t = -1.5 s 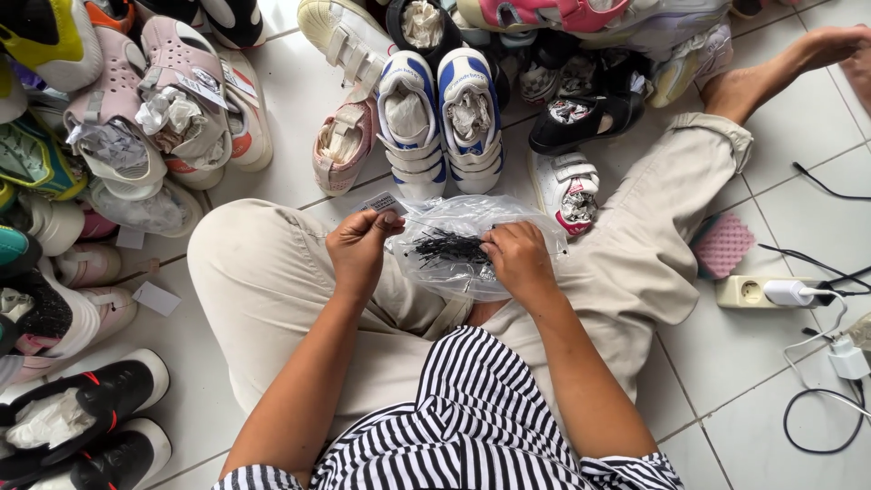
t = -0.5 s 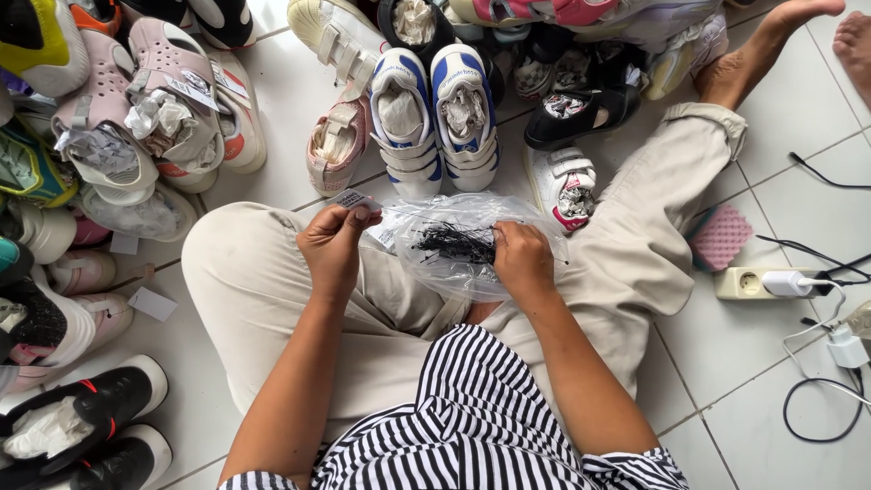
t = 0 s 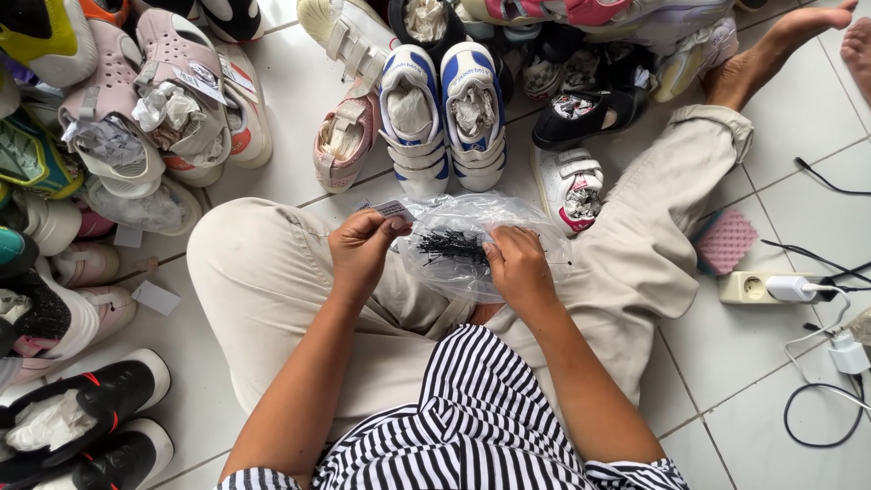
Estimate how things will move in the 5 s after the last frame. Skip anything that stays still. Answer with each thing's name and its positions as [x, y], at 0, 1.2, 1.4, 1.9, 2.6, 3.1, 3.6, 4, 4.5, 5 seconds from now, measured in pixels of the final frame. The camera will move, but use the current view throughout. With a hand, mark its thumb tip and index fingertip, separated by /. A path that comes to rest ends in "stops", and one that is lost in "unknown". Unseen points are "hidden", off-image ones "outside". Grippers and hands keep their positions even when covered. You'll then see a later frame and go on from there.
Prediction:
small white paper tag: [391, 212] [430, 220] [454, 242] [462, 245] [464, 255] [466, 257] [465, 255] [465, 256] [460, 256] [457, 261]
thin black tag fastener: hidden [494, 254] [468, 258] [473, 254] [470, 254] [470, 254] [469, 251] [471, 248] [460, 244] [459, 254]
left hand: [398, 217]/[398, 223] [433, 236]/[433, 232] [454, 258]/[450, 227] [453, 246]/[455, 238] [459, 253]/[461, 249] [460, 256]/[461, 252] [463, 257]/[463, 252] [465, 249]/[469, 242] [461, 250]/[462, 252] [458, 254]/[457, 256]
right hand: [485, 242]/[488, 234] [531, 241]/[516, 241] [484, 263]/[468, 269] [474, 262]/[469, 283] [470, 267]/[467, 285] [473, 273]/[471, 290] [470, 259]/[468, 281] [469, 264]/[475, 284] [469, 264]/[466, 243] [466, 262]/[463, 252]

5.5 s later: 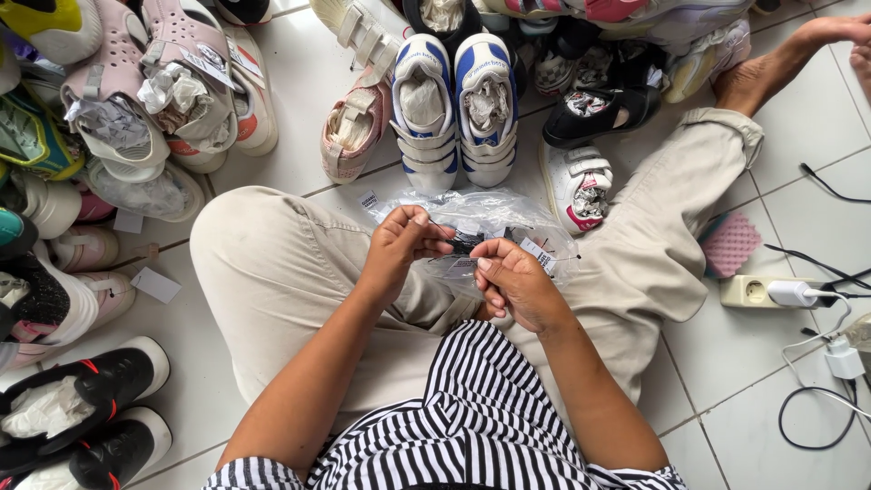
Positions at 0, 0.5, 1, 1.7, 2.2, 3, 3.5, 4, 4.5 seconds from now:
small white paper tag: [459, 259] [455, 259] [476, 218] hidden hidden hidden hidden hidden hidden
thin black tag fastener: [456, 250] [451, 246] [484, 201] [525, 147] [516, 152] [543, 152] [524, 173] [516, 175] [516, 186]
blue and white velcro sneaker: [485, 109] [485, 109] [485, 109] [502, 94] [499, 96] [522, 133] [505, 151] stops
left hand: [424, 214]/[427, 217] [414, 209]/[417, 210] [461, 206]/[460, 202] [504, 149]/[506, 138] [505, 141]/[493, 145] [528, 147]/[522, 152] [502, 172]/[512, 171] [497, 169]/[505, 166] [506, 188]/[505, 169]
right hand: [481, 262]/[475, 254] [488, 281]/[465, 262] [514, 213]/[507, 200] [549, 148]/[541, 154] [530, 154]/[527, 157] [553, 154]/[552, 156] [533, 174]/[531, 175] [527, 178]/[525, 177] [522, 191]/[525, 186]

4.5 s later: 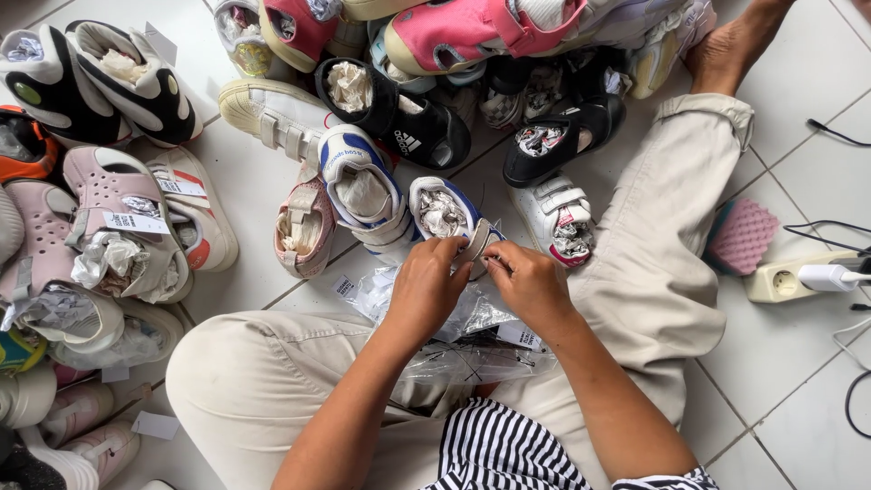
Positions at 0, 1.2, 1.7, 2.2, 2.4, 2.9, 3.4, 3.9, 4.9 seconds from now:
thin black tag fastener: [478, 259] hidden hidden hidden hidden hidden hidden [468, 200] [448, 200]
left hand: [467, 266]/[462, 244] [442, 250]/[438, 242] [443, 251]/[437, 242] [440, 248]/[444, 249] [441, 253]/[429, 245] [462, 234]/[450, 241] [458, 199]/[462, 211] [454, 208]/[462, 204] [430, 200]/[434, 195]
right hand: [486, 261]/[488, 255] [473, 255]/[470, 253] [463, 251]/[458, 234] [467, 253]/[461, 250] [468, 252]/[461, 253] [474, 238]/[471, 221] [476, 203]/[484, 202] [478, 213]/[473, 208] [458, 207]/[451, 194]

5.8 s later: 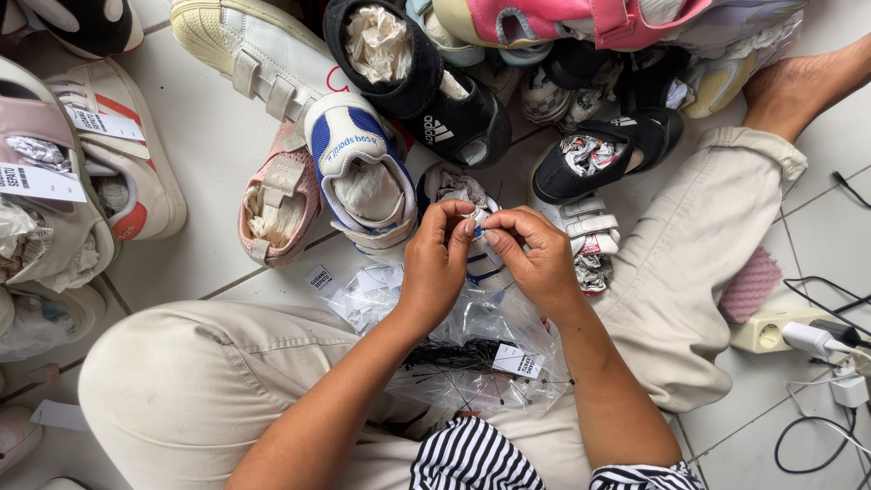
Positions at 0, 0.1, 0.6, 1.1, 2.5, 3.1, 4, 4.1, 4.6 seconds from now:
blue and white velcro sneaker: [478, 241] [477, 240] [481, 240] [481, 240] [485, 239] [484, 247] [525, 277] [561, 285] outside
blue and white velcro sneaker: [363, 176] [363, 176] [363, 176] [363, 176] [363, 176] [363, 176] [375, 190] [361, 201] outside
left hand: [466, 218]/[468, 208] [469, 219]/[469, 206] [489, 227]/[486, 228] [486, 231]/[484, 240] [482, 226]/[484, 229] [347, 216]/[332, 186] [412, 311]/[342, 248] [403, 373]/[322, 271] outside
right hand: [490, 226]/[483, 222] [491, 223]/[485, 222] [509, 217]/[501, 222] [496, 225]/[492, 227] [511, 221]/[502, 213] [549, 229]/[555, 228] [531, 363]/[573, 278] [565, 391]/[611, 292] outside

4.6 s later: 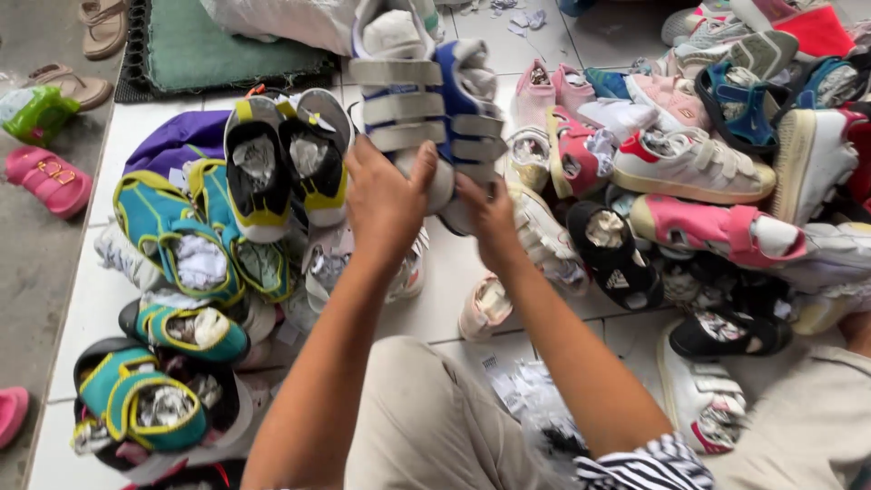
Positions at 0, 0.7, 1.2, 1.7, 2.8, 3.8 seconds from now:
blue and white velcro sneaker: [468, 129] [418, 130] stops
blue and white velcro sneaker: [400, 98] [363, 103] [356, 113] stops
black Adidas sandal: [612, 255] [612, 255] [612, 255] [612, 255] [634, 284] [591, 354]
black Adidas sandal: [728, 333] [728, 333] [728, 333] [728, 333] [790, 328] [601, 313]
left hand: [429, 143]/[365, 137] [396, 131]/[343, 101] [401, 157]/[375, 118] [592, 350]/[594, 317] [624, 286]/[631, 284] [553, 332]/[549, 305]
right hand: [458, 177]/[471, 168] [394, 167]/[425, 155] [426, 236]/[431, 219] [666, 361]/[665, 346] [769, 339]/[801, 359] [579, 332]/[574, 319]

